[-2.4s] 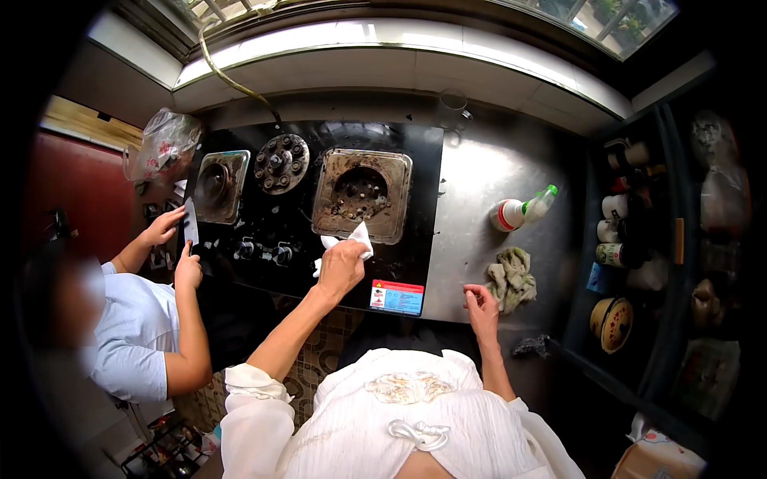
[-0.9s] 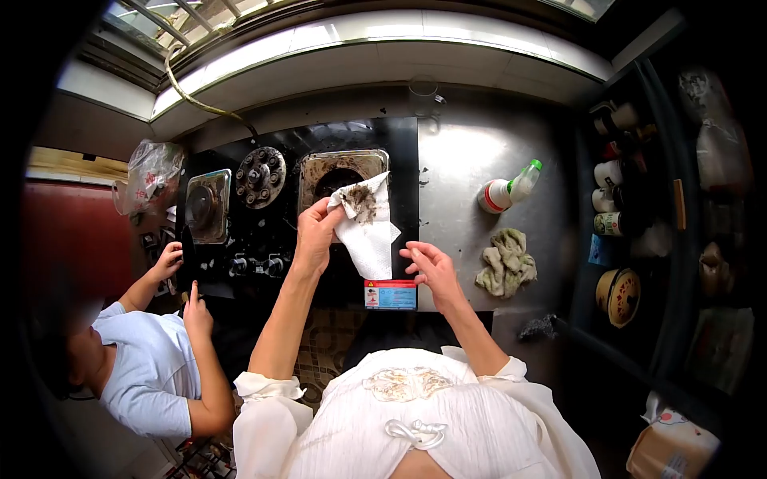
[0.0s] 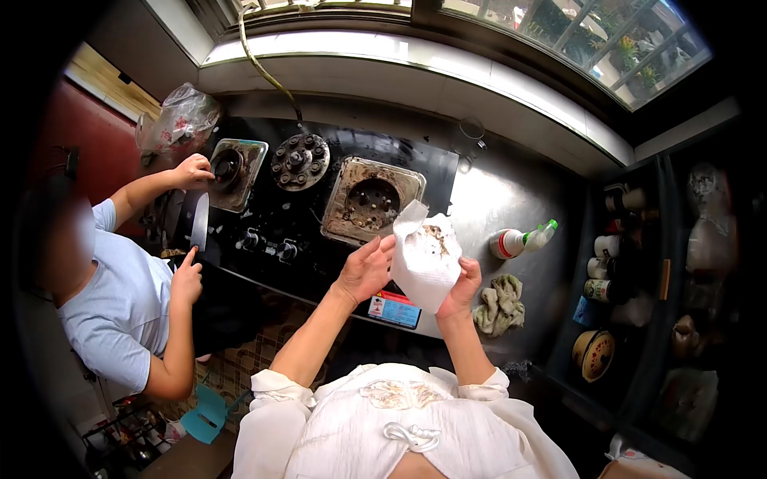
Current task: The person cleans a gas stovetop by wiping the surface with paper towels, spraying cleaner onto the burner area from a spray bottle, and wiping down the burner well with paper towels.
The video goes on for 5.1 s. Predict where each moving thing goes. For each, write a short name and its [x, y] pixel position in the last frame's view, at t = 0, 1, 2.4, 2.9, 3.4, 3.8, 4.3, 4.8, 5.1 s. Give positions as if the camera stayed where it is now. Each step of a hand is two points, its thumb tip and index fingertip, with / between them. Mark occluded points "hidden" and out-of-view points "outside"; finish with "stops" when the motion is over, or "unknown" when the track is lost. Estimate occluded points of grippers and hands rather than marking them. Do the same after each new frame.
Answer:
white paper towel: [425, 257] [383, 268] [437, 187] [436, 212] [437, 194] [350, 146] [419, 163] [408, 156] [418, 140]
left hand: [379, 237]/[407, 231] [350, 251]/[361, 246] [440, 220]/[439, 194] [431, 222]/[438, 218] [437, 213]/[443, 207] [357, 168]/[360, 165] [416, 170]/[418, 163] [399, 160]/[402, 151] [424, 148]/[425, 146]
right hand: [464, 260]/[434, 231] [429, 265]/[423, 258] [464, 300]/[465, 289] [464, 303]/[463, 294] [460, 297]/[459, 287] [466, 301]/[466, 293] [469, 309]/[469, 303] stops

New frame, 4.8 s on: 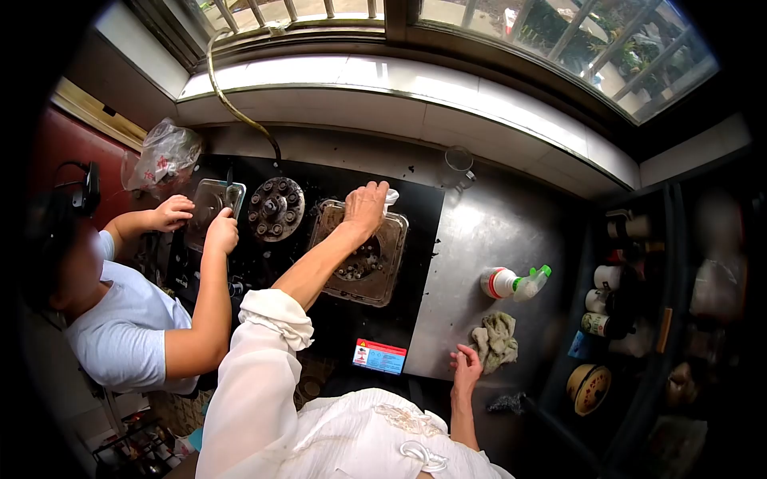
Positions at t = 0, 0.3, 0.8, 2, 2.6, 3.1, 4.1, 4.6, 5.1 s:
white paper towel: [388, 196] [398, 178] [321, 197] [307, 293] [307, 304] [312, 295] [329, 303] [379, 225] [336, 219]
left hand: [379, 202]/[381, 191] [406, 187]/[407, 184] [325, 209]/[319, 201] [308, 298]/[306, 288] [305, 303]/[302, 289] [306, 298]/[306, 290] [323, 309]/[327, 306] [372, 223]/[381, 220] [326, 220]/[333, 213]
right hand: [459, 352]/[458, 346] [463, 350]/[462, 345] [454, 344]/[453, 339] [438, 346]/[434, 341] [443, 347]/[439, 342] [445, 348]/[442, 344] [448, 351]/[445, 347] [465, 362]/[463, 357] [462, 359]/[459, 353]

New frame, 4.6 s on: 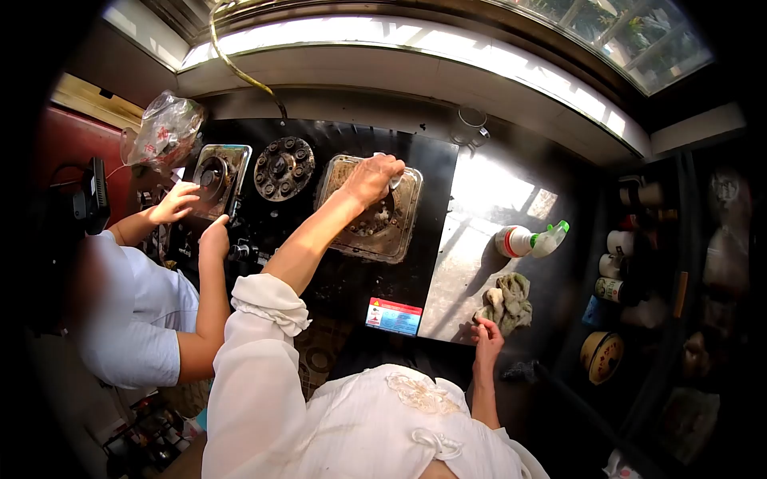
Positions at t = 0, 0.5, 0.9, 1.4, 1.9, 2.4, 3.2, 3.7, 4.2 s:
white paper towel: [393, 177] [348, 173] [333, 216] [330, 213] [334, 219] [339, 231] [404, 220] [400, 250] [333, 248]
left hand: [386, 176]/[395, 172] [337, 174]/[344, 166] [326, 220]/[327, 216] [326, 217]/[326, 208] [331, 220]/[331, 212] [332, 232]/[335, 225] [398, 222]/[401, 214] [392, 252]/[396, 247] [327, 249]/[331, 244]
right hand: [480, 325]/[478, 319] [477, 321]/[474, 316] [474, 310]/[471, 304] [477, 311]/[474, 306] [471, 305]/[467, 301] [468, 305]/[464, 300] [470, 310]/[466, 304] [467, 320]/[463, 314] [471, 322]/[467, 315]

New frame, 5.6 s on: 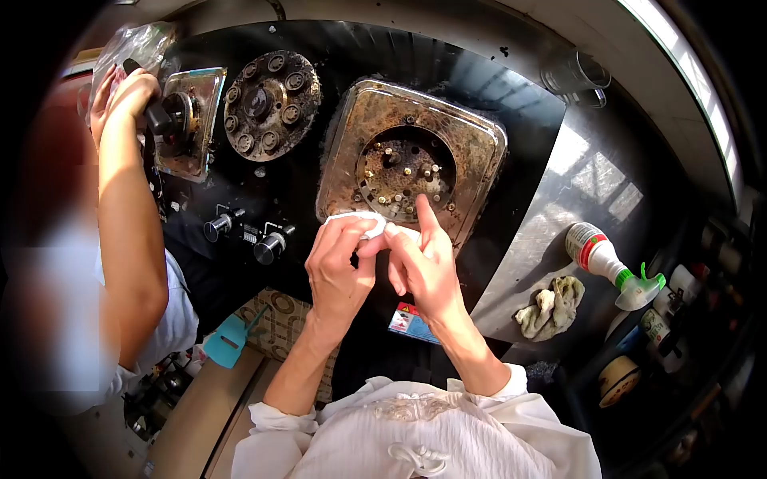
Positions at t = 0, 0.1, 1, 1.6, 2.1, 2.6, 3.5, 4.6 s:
white paper towel: [369, 224] [370, 222] [333, 193] [392, 263] [403, 262] [442, 295] [385, 320] [470, 336]
left hand: [366, 240]/[369, 225] [369, 239]/[370, 224] [325, 202]/[332, 187] [380, 268]/[389, 253] [396, 271]/[399, 258] [440, 276]/[449, 257] [383, 307]/[382, 287] [469, 338]/[475, 327]
right hand: [392, 224]/[414, 204] [390, 227]/[410, 203] [468, 296]/[478, 251] [484, 324]/[490, 282] [501, 328]/[506, 290] [503, 336]/[507, 300] [519, 336]/[524, 306] [548, 326]/[552, 302]

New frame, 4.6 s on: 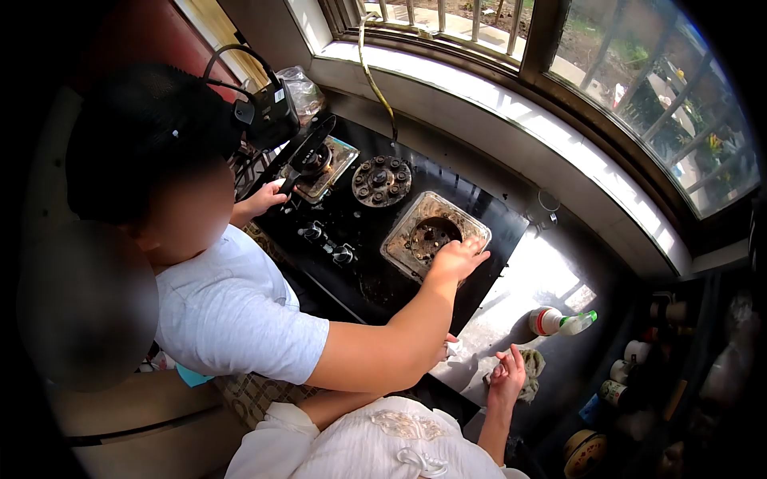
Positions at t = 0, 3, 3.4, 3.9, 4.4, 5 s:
white spray bottle with green nozzle: [556, 321] [556, 321] [556, 321] [556, 321] [462, 333] [361, 301]
left hand: [451, 349]/[456, 343] [263, 83]/[267, 79] [351, 42]/[354, 32] [514, 365]/[525, 353] [469, 362]/[458, 286] [394, 261]/[393, 255]
right hand: [509, 355]/[513, 345] [463, 383]/[475, 382] [476, 398]/[483, 396] [550, 316]/[569, 317] [447, 336]/[465, 326] [412, 337]/[423, 318]

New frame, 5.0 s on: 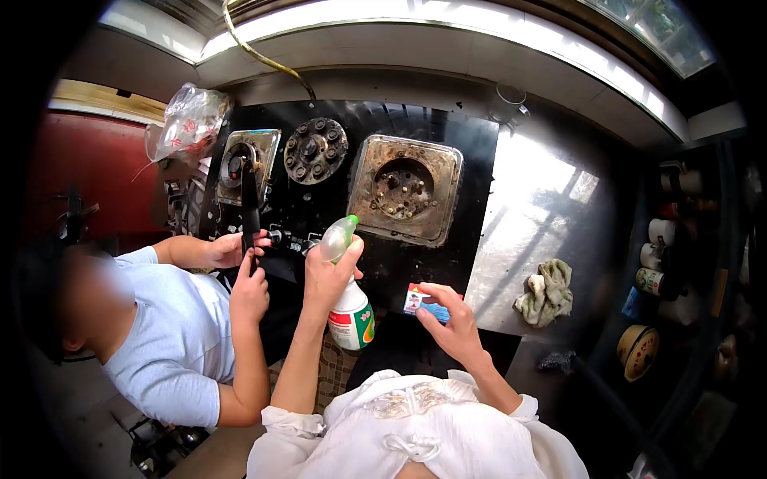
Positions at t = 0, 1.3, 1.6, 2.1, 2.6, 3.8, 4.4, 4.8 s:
white spray bottle with green nozzle: [346, 299] [370, 234] [351, 249] [365, 257] [382, 236] [372, 223] [352, 213] [369, 202]
left hand: [359, 240]/[357, 231] [390, 168]/[383, 169] [374, 181]/[371, 182] [386, 192]/[382, 191] [414, 172]/[407, 174] [391, 153]/[386, 160] [397, 146]/[387, 155] [428, 141]/[413, 152]
right hand: [418, 313]/[422, 286] [492, 280]/[496, 260] [492, 281]/[495, 262] [494, 281]/[497, 264] [498, 282]/[501, 266] [498, 288]/[500, 273] [499, 288]/[501, 273] unknown

